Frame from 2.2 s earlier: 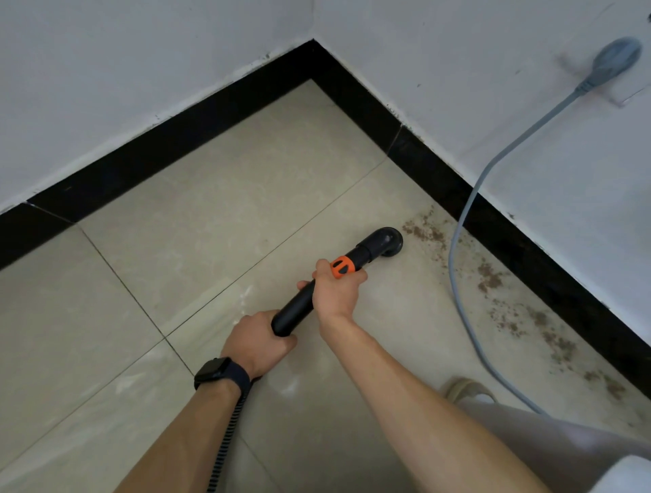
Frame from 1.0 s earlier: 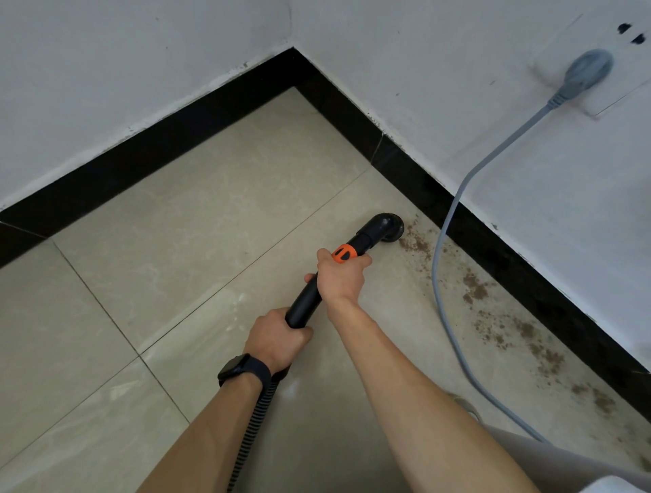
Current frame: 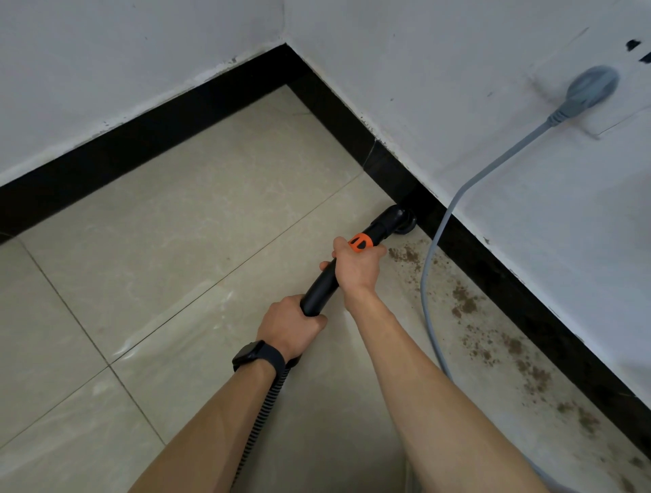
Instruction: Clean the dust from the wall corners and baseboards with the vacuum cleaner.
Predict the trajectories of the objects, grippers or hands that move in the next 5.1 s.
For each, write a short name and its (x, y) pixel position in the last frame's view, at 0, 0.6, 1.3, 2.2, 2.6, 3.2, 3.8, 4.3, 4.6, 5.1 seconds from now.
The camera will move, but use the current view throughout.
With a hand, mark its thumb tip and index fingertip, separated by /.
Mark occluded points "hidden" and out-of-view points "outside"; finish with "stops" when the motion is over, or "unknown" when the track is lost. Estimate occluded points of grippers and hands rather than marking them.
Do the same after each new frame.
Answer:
black and orange vacuum wand with hose: (358, 246) (298, 284) (320, 297) (349, 265) (359, 253) (369, 255) (311, 291) (332, 293) (344, 286) (362, 272)
left hand: (321, 319)/(316, 319) (237, 356)/(231, 355) (265, 373)/(262, 372) (309, 342)/(304, 341) (319, 329)/(315, 329) (328, 331)/(324, 332) (255, 376)/(250, 373) (278, 376)/(273, 375) (293, 368)/(288, 368) (314, 352)/(309, 351)
right hand: (338, 243)/(359, 242) (277, 280)/(298, 278) (302, 293)/(321, 293) (332, 261)/(352, 261) (340, 251)/(360, 251) (350, 252)/(371, 253) (297, 285)/(317, 288) (316, 287)/(334, 290) (327, 281)/(346, 283) (345, 268)/(364, 268)

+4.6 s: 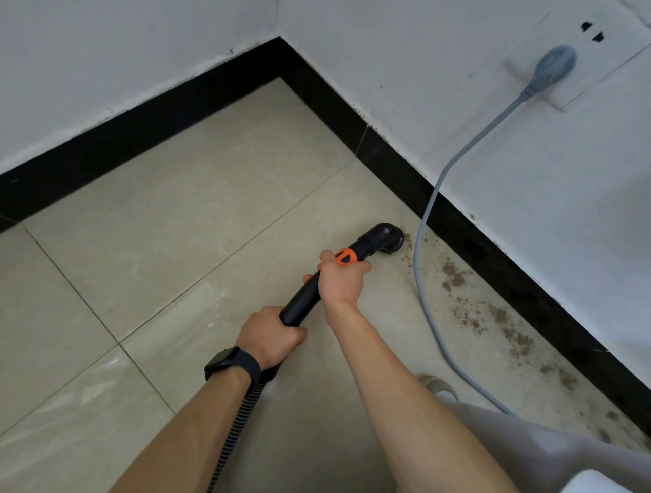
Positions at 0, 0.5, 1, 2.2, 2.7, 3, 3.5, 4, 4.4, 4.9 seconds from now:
black and orange vacuum wand with hose: (343, 259) (359, 247) (375, 236) (337, 289) (314, 265) (261, 237) (250, 220) (271, 216) (114, 132) hidden
left hand: (298, 336)/(294, 336) (318, 321)/(313, 321) (334, 306)/(330, 305) (268, 357)/(262, 352) (256, 336)/(249, 336) (240, 322)/(225, 317) (246, 309)/(229, 303) (251, 324)/(226, 304) outside unknown
right hand: (327, 256)/(344, 259) (343, 244)/(361, 245) (358, 234)/(374, 235) (324, 281)/(338, 287) (293, 260)/(315, 263) (239, 237)/(259, 235) (230, 219)/(245, 214) (225, 251)/(236, 262) (109, 284)/(115, 274) unknown

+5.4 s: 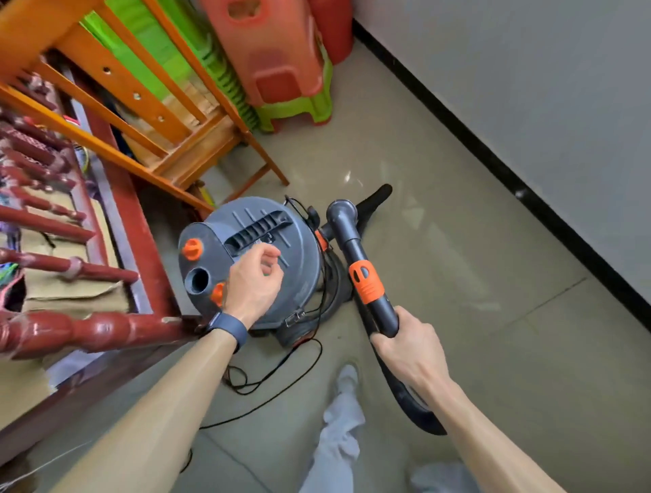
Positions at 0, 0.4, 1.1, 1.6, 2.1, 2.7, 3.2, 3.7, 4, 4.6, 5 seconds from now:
black and orange vacuum wand with hose: (366, 282) (340, 261) (462, 344) outside outside outside outside outside outside outside outside
grey canister vacuum cleaner: (259, 269) (270, 277) (286, 295) (317, 301) (295, 297) (302, 319) (295, 314) (291, 264) stops
left hand: (275, 266)/(279, 258) (262, 236)/(247, 226) (331, 307)/(307, 294) (368, 373)/(352, 349) (298, 394)/(292, 366) (285, 446)/(286, 412) (280, 445)/(280, 419) outside outside outside outside
right hand: (381, 335)/(392, 333) (347, 309)/(357, 310) (460, 402)/(477, 409) outside outside outside outside outside outside outside outside

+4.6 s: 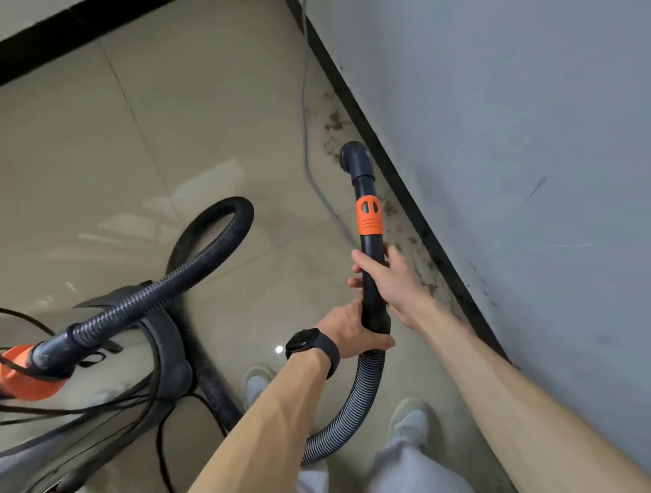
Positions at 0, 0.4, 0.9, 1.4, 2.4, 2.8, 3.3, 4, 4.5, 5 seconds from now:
black and orange vacuum wand with hose: (370, 222) (383, 219) (360, 184) (328, 203) (283, 137) (283, 141) (285, 135) (303, 121) (313, 116) (283, 139)
grey power cord with plug: (310, 178) (310, 178) (262, 187) (259, 196) (261, 155) stops
left hand: (393, 340)/(377, 318) (341, 253)/(341, 236) (283, 236)/(276, 222) (293, 231)/(288, 236) (300, 145)/(296, 144) (298, 142)/(294, 148) (297, 141)/(291, 139) (315, 130)/(310, 127) (324, 125)/(319, 122) (294, 148)/(289, 146)
right hand: (351, 254)/(361, 258) (375, 250)/(385, 251) (355, 215)/(361, 213) (332, 232)/(338, 229) (298, 210)/(313, 197) (307, 202)/(313, 189) (307, 196)/(312, 184) (320, 180)/(326, 171) (329, 178)/(335, 169) (300, 202)/(306, 194)

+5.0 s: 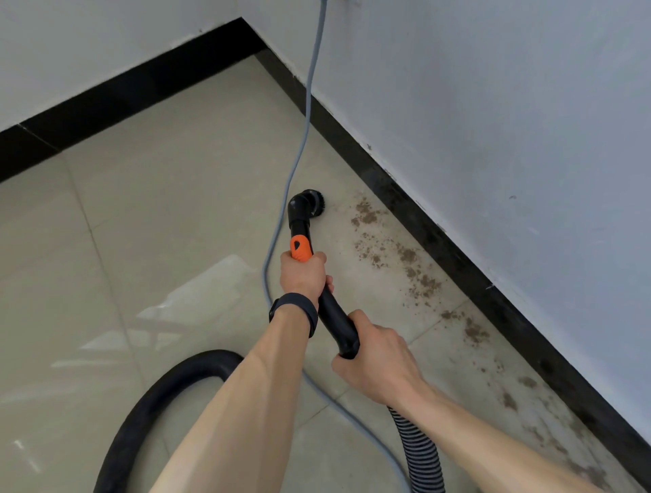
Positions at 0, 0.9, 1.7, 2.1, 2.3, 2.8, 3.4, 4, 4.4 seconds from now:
black and orange vacuum wand with hose: (302, 251) (337, 241) (330, 241) (295, 272) (284, 279) (308, 313) (322, 300) (339, 264) (355, 251)
left hand: (319, 260)/(310, 256) (352, 248)/(341, 245) (345, 249)/(335, 246) (312, 279)/(302, 275) (304, 284)/(296, 280) (324, 320)/(313, 313) (338, 305)/(327, 300) (354, 271)/(342, 265) (368, 260)/(357, 253)
right hand: (343, 353)/(350, 336) (377, 341)/(385, 322) (369, 343)/(377, 326) (336, 382)/(348, 363) (321, 390)/(336, 370) (351, 438)/(364, 417) (368, 418)/(381, 405) (374, 372)/(385, 358) (385, 358)/(396, 345)

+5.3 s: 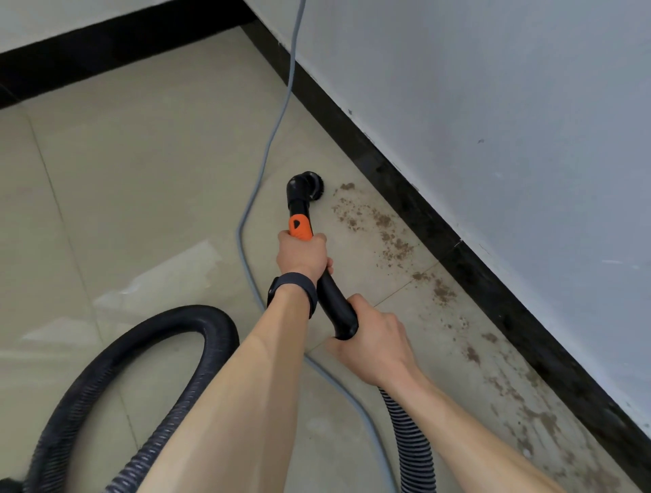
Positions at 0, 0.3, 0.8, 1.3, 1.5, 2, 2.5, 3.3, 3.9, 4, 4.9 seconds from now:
black and orange vacuum wand with hose: (301, 230) (310, 231) (326, 219) (340, 213) (346, 213) (349, 213) (314, 247) (328, 264) (358, 248) (364, 245) (317, 279)
left hand: (317, 239)/(306, 235) (325, 239)/(313, 236) (337, 231)/(326, 226) (349, 225)/(338, 221) (356, 225)/(344, 219) (358, 225)/(346, 219) (328, 258)/(316, 253) (344, 272)/(328, 270) (372, 258)/(356, 253) (378, 257)/(362, 252) (335, 291)/(321, 286)
right hand: (337, 336)/(347, 319) (347, 339)/(357, 321) (358, 328)/(374, 316) (366, 321)/(382, 311) (371, 320)/(386, 310) (370, 322)/(383, 311) (349, 364)/(364, 351) (366, 381)/(384, 364) (387, 360)/(403, 344) (393, 357)/(408, 341) (357, 397)/(375, 378)

